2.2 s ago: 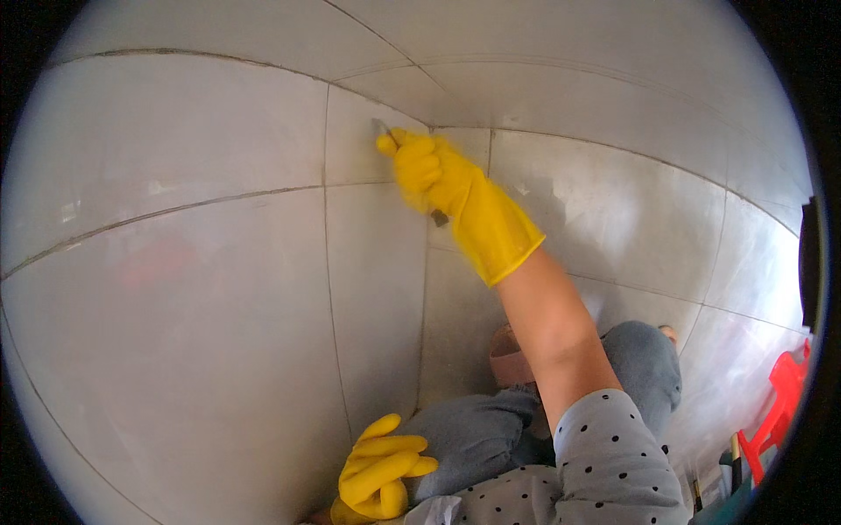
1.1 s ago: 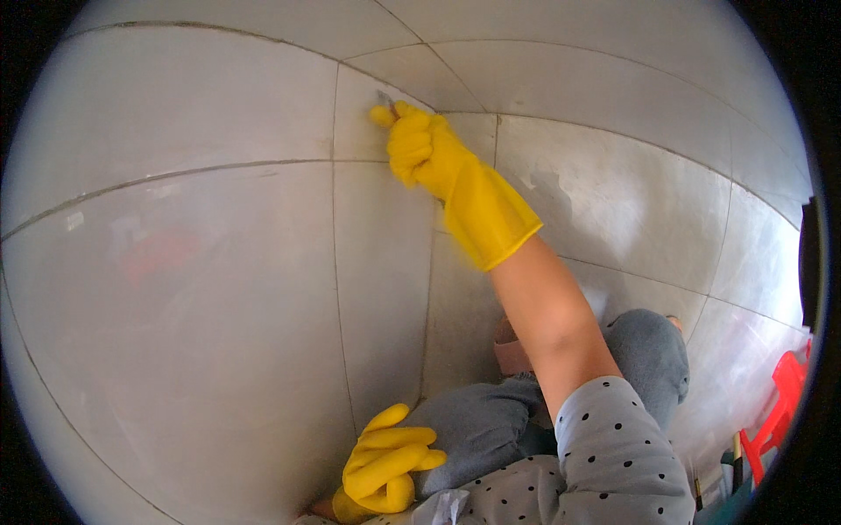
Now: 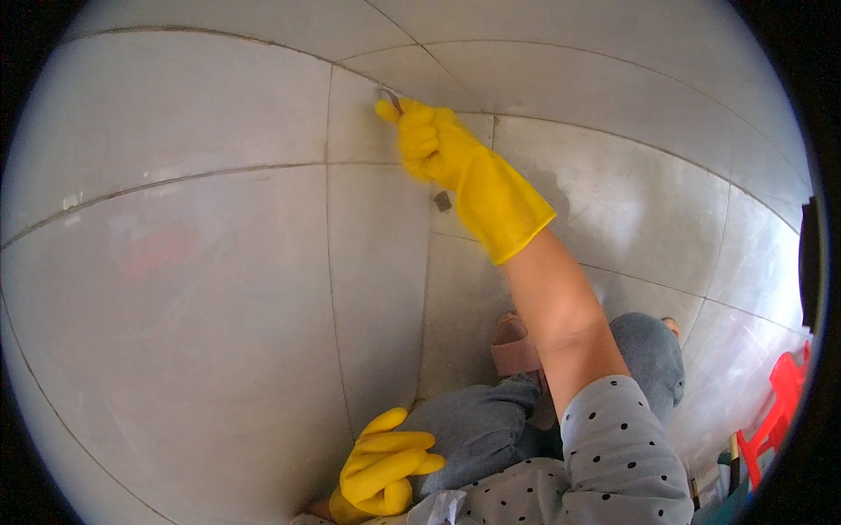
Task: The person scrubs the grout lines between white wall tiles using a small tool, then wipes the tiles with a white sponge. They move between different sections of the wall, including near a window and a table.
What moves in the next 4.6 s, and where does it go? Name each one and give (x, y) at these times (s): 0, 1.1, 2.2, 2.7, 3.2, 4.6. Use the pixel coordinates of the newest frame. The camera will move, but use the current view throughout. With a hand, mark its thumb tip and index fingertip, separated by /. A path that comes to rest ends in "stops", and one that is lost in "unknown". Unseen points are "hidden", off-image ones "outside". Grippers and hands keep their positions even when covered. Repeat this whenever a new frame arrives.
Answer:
small red-handled scraper: (396, 102) (393, 96) (407, 102) (361, 92) (369, 80) (413, 127)
right hand: (402, 101)/(377, 107) (396, 90)/(378, 96) (409, 100)/(391, 103) (366, 87)/(342, 98) (365, 90)/(355, 90) (412, 117)/(404, 137)

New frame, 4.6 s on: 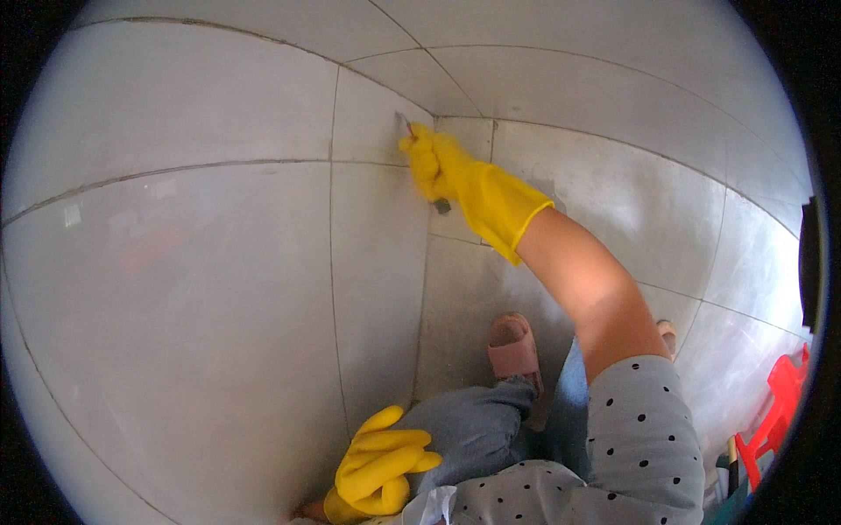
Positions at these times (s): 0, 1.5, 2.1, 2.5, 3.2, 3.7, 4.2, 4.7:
small red-handled scraper: (410, 130) (419, 74) (417, 84) (510, 71) (483, 60) (472, 71) (463, 82) (482, 83)
left hand: (401, 465)/(418, 447) (439, 490)/(455, 472) (451, 503)/(463, 479) (455, 502)/(471, 476) (458, 506)/(473, 478) (452, 496)/(463, 483) (463, 501)/(468, 473) (462, 502)/(469, 476)
right hand: (410, 121)/(402, 140) (424, 94)/(422, 73) (413, 105)/(420, 81) (505, 96)/(506, 82) (490, 77)/(495, 71) (469, 81)/(452, 105) (457, 91)/(436, 109) (485, 93)/(489, 103)

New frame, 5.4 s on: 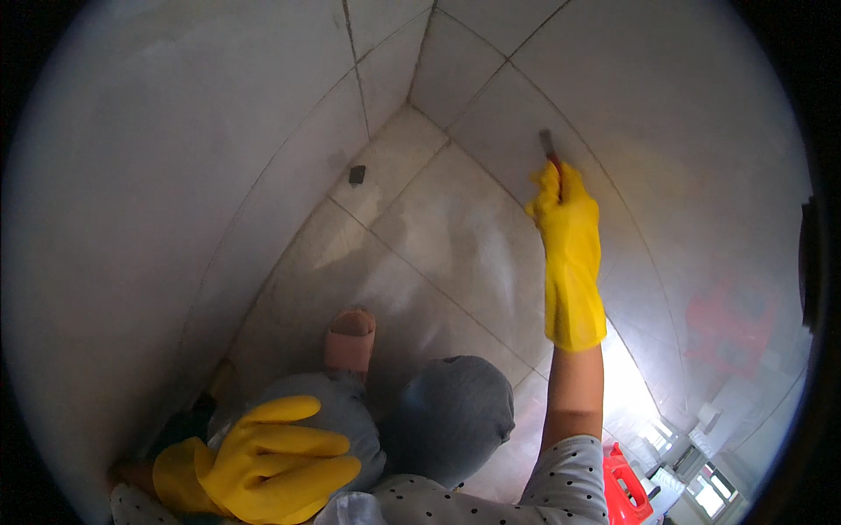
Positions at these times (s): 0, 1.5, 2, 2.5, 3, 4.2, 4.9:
small red-handled scraper: (552, 156) (492, 159) (478, 153) (493, 154) (475, 139) (423, 90) (441, 89)
left hand: (319, 494)/(326, 461) (320, 517)/(330, 487) (312, 517)/(325, 491) (315, 514)/(329, 488) (308, 511)/(318, 479) (312, 489)/(329, 464) (311, 481)/(327, 458)
right hand: (546, 167)/(545, 165) (488, 176)/(496, 173) (475, 155)/(480, 166) (500, 150)/(477, 153) (477, 140)/(450, 154) (413, 115)/(432, 103) (413, 125)/(439, 93)

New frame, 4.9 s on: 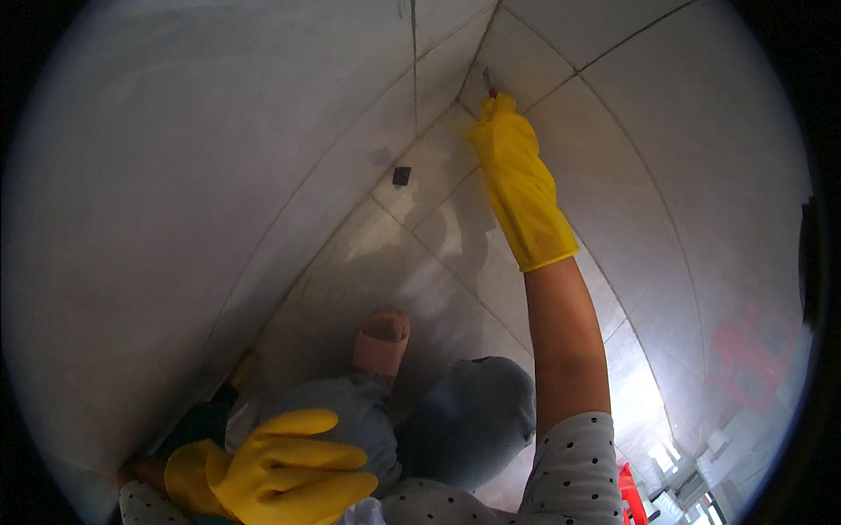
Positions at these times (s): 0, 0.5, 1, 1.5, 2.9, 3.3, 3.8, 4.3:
small red-handled scraper: (493, 91) (501, 60) (495, 56) (572, 168) (565, 119) (541, 163) (650, 273) (646, 263)
right hand: (463, 126)/(490, 94) (476, 96)/(502, 71) (472, 93)/(499, 67) (579, 192)/(559, 176) (560, 150)/(567, 133) (540, 181)/(544, 174) (644, 281)/(639, 266) (645, 277)/(636, 269)

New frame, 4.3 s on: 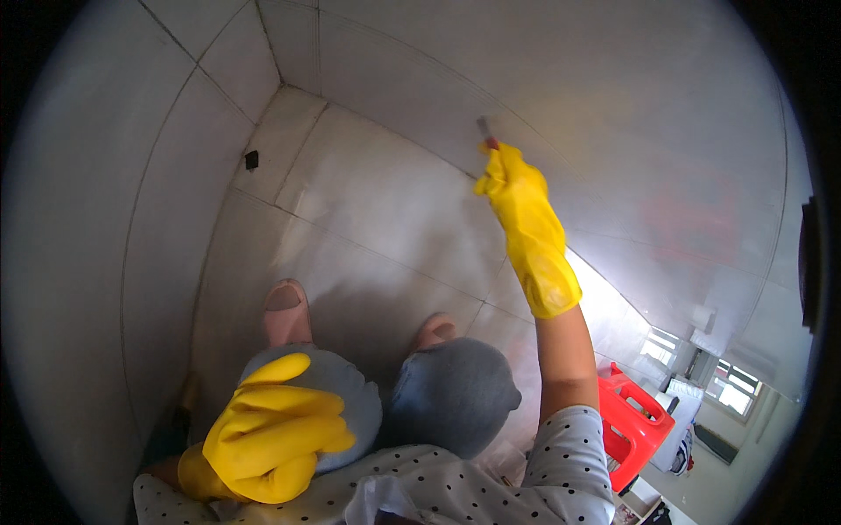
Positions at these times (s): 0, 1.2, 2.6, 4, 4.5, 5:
small red-handled scraper: (491, 142) (473, 127) (544, 224) (526, 217) (674, 179) hidden
left hand: (318, 476)/(312, 427) (303, 478)/(298, 447) (298, 421)/(316, 392) (155, 282)/(200, 211) unknown
right hand: (493, 152)/(487, 152) (465, 137)/(468, 134) (538, 228)/(537, 224) (536, 231)/(494, 246) (698, 214)/(583, 220) unknown

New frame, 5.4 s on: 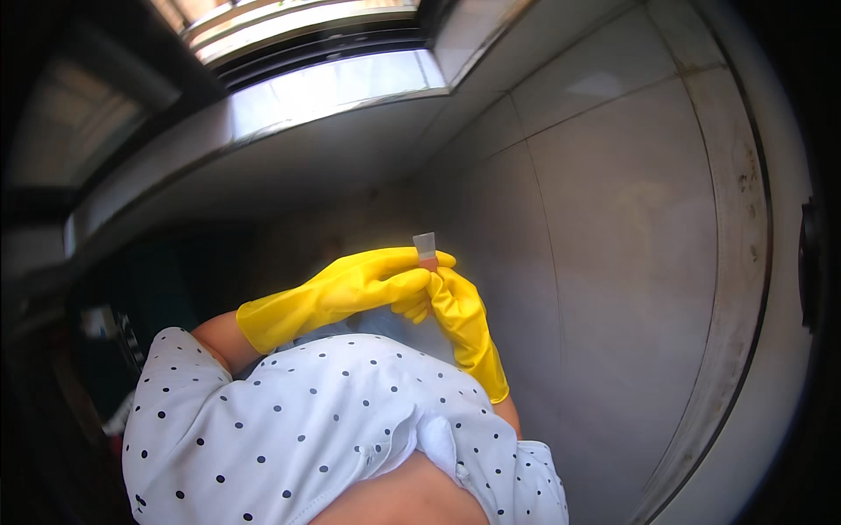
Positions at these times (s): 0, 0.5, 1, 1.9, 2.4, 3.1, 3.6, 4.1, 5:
small red-handled scraper: (428, 262) (323, 313) (200, 433) (233, 466) stops
left hand: (423, 277)/(439, 268) (330, 330)/(355, 322) (213, 432)/(209, 424) (307, 520)/(294, 521) (292, 523)/(276, 517) outside outside outside (270, 500)/(252, 502)
right hand: (434, 282)/(414, 281) (357, 344)/(352, 341) (272, 373)/(275, 370) (310, 423)/(308, 405) (261, 488)/(236, 480) (228, 513)/(218, 510) (295, 487)/(276, 485) (301, 519)/(284, 512) (349, 504)/(330, 499)

